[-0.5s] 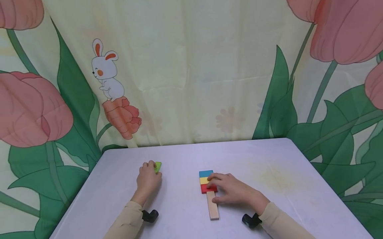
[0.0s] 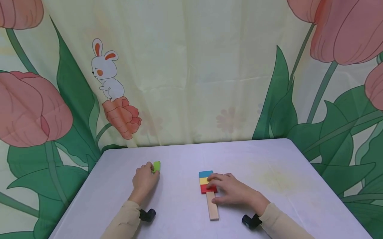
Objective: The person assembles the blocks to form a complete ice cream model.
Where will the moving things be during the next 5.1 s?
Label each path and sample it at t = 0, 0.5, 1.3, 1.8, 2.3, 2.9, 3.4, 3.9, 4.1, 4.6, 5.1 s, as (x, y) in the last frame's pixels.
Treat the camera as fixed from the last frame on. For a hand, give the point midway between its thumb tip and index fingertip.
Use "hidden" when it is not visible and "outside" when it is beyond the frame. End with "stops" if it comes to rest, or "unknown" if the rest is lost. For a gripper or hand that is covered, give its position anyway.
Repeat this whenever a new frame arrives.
green rectangular block: (157, 167) (158, 165) (172, 165) (182, 165) (190, 166) (197, 165) (202, 165) stops
left hand: (156, 173) (158, 171) (169, 168) (179, 168) (187, 169) (194, 169) (199, 169) stops
right hand: (211, 197) (211, 197) (210, 197) (211, 197) (211, 197) (210, 197) (210, 197) (210, 197) (210, 194) (218, 170) (216, 170)

